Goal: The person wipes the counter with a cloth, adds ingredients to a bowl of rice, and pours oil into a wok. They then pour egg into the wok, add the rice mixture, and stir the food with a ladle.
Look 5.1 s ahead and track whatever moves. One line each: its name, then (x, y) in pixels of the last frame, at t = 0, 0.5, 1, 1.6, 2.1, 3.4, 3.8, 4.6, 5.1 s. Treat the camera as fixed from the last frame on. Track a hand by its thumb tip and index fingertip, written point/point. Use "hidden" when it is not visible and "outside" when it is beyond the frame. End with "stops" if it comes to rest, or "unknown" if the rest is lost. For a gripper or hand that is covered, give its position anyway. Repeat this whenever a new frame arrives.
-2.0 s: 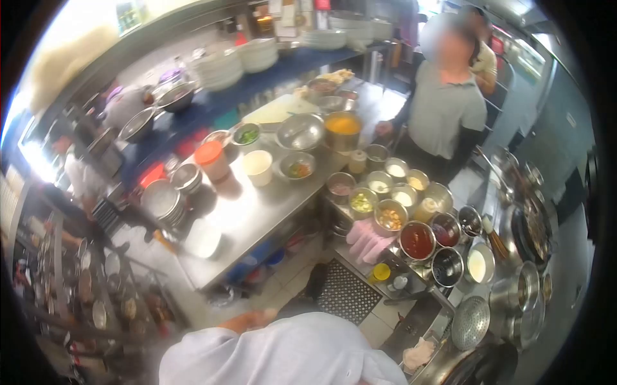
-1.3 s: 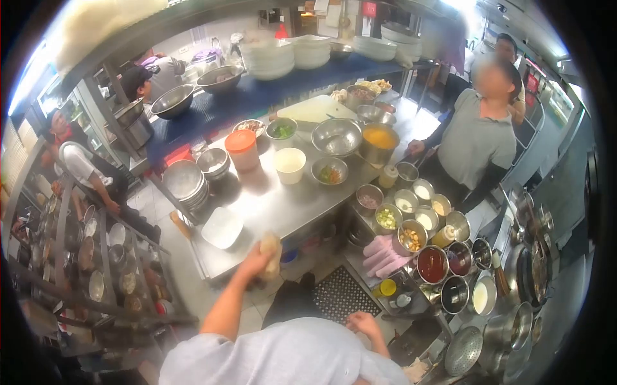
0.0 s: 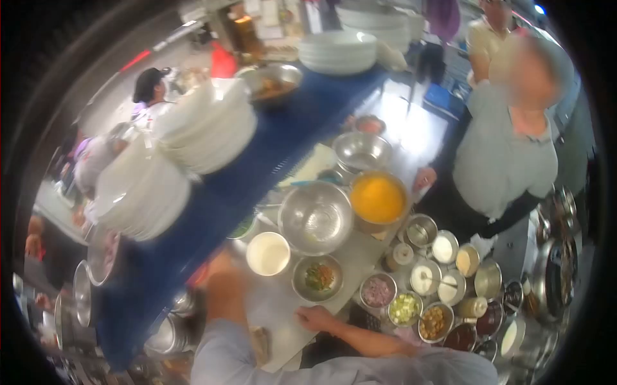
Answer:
steel rice bowl: hidden hidden (344, 332) (380, 335) (380, 334) (431, 302) (430, 298) (423, 299) (425, 300)
small metal seasoning spoon: (439, 281) (439, 281) (447, 269) (459, 253) (448, 248) (469, 261) (482, 262) (471, 262) (473, 263)
left hand: (223, 241)/(214, 240) (223, 234)/(215, 227) (330, 355)/(329, 348) (356, 351)/(355, 340) (359, 353)/(357, 340) (403, 313)/(402, 304) (405, 308)/(404, 299) (395, 311)/(396, 303) (398, 311)/(398, 303)
right hand: (297, 318)/(297, 314) (298, 317)/(299, 316) (449, 290)/(459, 276) (468, 259)/(463, 257) (460, 245)/(457, 246) (479, 259)/(475, 259) (500, 262)/(494, 260) (480, 261)/(477, 259) (483, 260)/(479, 260)

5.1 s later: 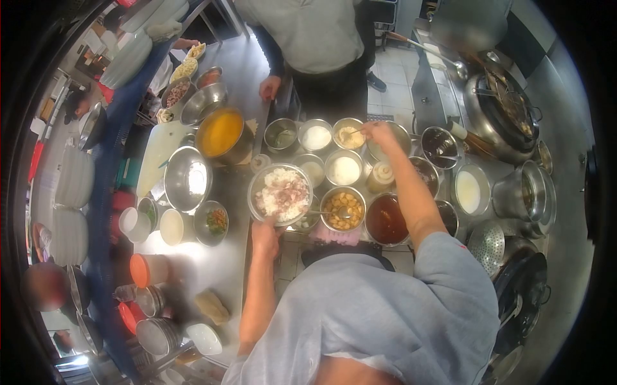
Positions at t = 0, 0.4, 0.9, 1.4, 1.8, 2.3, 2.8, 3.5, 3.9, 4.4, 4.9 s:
tan folded cloth: (212, 306) (212, 306) (212, 306) (212, 306) (212, 306) (212, 306) (212, 306) (247, 330) (330, 332) (362, 336) (316, 309)
steel rice bowl: (281, 194) (283, 188) (271, 198) (260, 237) (260, 239) (271, 193) (218, 276) (214, 272) stops
small metal seasoning spoon: (354, 133) (347, 128) (355, 164) (316, 166) (314, 168) (313, 172) stops
long metal ladle: (511, 314) (511, 314) (511, 314) (511, 314) (511, 314) (511, 314) (511, 314) (511, 314) (499, 322) (502, 326) (336, 214)
left hand: (274, 217)/(274, 209) (278, 208)/(276, 200) (265, 223)/(266, 215) (257, 263)/(256, 254) (257, 262)/(256, 253) (270, 220)/(270, 210) (233, 290)/(234, 284) (260, 310)/(255, 295) (320, 319)/(341, 320) (359, 336)/(364, 329) (306, 303)/(326, 302)
right hand: (365, 125)/(363, 127) (366, 120)/(359, 123) (345, 166)/(336, 164) (318, 162)/(320, 160) (320, 161)/(321, 161) (333, 154)/(342, 138) (338, 235)/(336, 228) (353, 335)/(353, 322) (474, 343)/(487, 346) (456, 356)/(458, 356) (352, 322)/(348, 300)

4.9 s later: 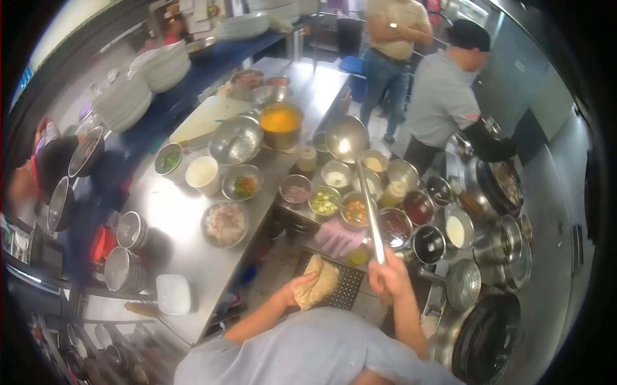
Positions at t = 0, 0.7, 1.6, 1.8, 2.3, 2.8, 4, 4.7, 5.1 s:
tan folded cloth: (317, 282) (232, 270) stops
long metal ladle: (365, 193) (301, 128) (314, 117) (317, 109) (308, 126) (315, 115) (314, 122) (316, 115) (316, 116)
left hand: (313, 270)/(328, 278) (218, 256)/(216, 255) (213, 261)/(217, 261) stops
right hand: (373, 265)/(371, 246) (322, 140)/(313, 141) (335, 125)/(326, 127) (341, 136)/(335, 136) (321, 143)/(318, 143) (337, 126)/(327, 128) (334, 134)/(325, 134) stops

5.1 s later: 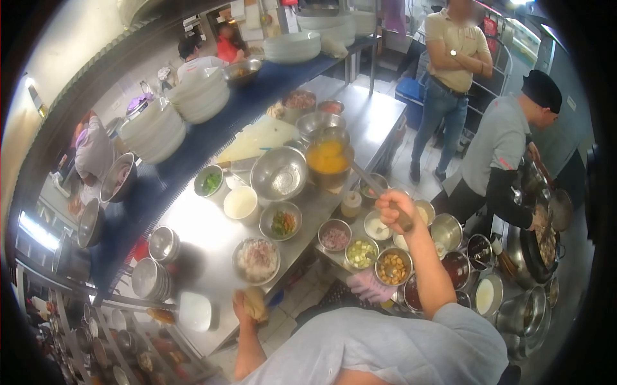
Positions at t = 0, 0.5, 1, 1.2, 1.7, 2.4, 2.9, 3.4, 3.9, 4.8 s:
tan folded cloth: (255, 304) (263, 299) (260, 303) (278, 309) (377, 372) outside (404, 372) (402, 379) outside outside
steel rice bowl: (256, 261) (258, 261) (266, 267) (293, 273) (420, 346) (435, 380) (436, 369) (439, 368) (436, 376) (436, 378)
long metal ladle: (364, 177) (357, 210) (324, 285) (329, 331) outside hidden outside outside outside hidden
left hand: (239, 292)/(241, 289) (251, 286)/(256, 283) (255, 286)/(261, 281) (278, 292)/(282, 282) (399, 362)/(402, 362) (423, 382)/(425, 377) (425, 367)/(427, 361) (426, 372)/(427, 362) (420, 384)/(424, 373) (424, 381)/(428, 374)
right hand: (385, 196)/(375, 193) (381, 233)/(369, 229) (354, 336)/(337, 321) (350, 377)/(338, 359) outside outside outside outside outside unknown

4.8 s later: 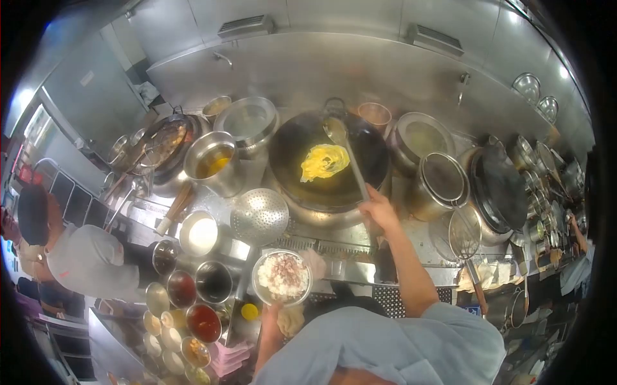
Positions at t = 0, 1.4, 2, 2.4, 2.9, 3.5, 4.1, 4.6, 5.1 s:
tan folded cloth: (291, 320) (274, 332) (287, 320) (286, 322) (286, 323) (271, 302) hidden hidden outside
steel rice bowl: (282, 277) (247, 303) (279, 279) (273, 283) (274, 285) (268, 252) (326, 154) (306, 154) outside
long metal ladle: (355, 167) (294, 150) (372, 166) (352, 173) (359, 184) (363, 176) (427, 181) (360, 188) (357, 213)
left hand: (280, 304)/(278, 294) (260, 318)/(254, 307) (279, 303)/(274, 292) (275, 307)/(270, 296) (275, 310)/(273, 299) (259, 282)/(254, 270) (300, 157)/(303, 146) (281, 163)/(277, 144) outside
right hand: (361, 206)/(363, 185) (326, 177)/(321, 174) (380, 208)/(377, 193) (365, 206)/(360, 198) (377, 223)/(374, 205) (371, 219)/(374, 201) (453, 254)/(452, 227) (391, 213)/(383, 191) (316, 355)/(319, 352)

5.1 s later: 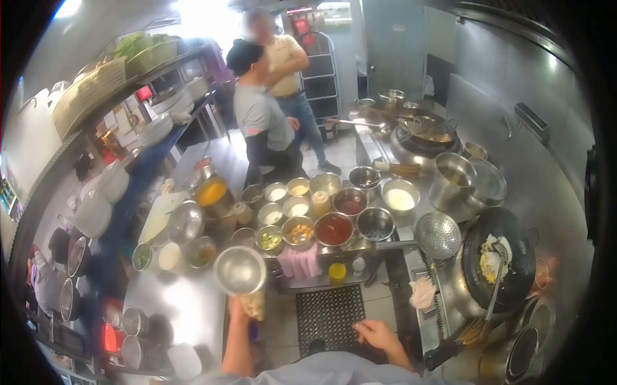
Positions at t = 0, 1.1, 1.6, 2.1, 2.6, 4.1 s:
tan folded cloth: (253, 305) (473, 273) (472, 264) (472, 265) (470, 270) (470, 263)
steel rice bowl: (240, 270) (209, 282) hidden hidden hidden hidden
long metal ladle: (496, 286) (510, 283) (561, 253) (524, 241) (522, 244) (519, 247)
left hand: (240, 291)/(247, 291) (478, 252)/(480, 268) (473, 258)/(477, 268) (480, 265)/(481, 270) (476, 268)/(477, 273) (478, 260)/(479, 264)
right hand: (357, 328)/(357, 331) (511, 335)/(509, 328) unknown

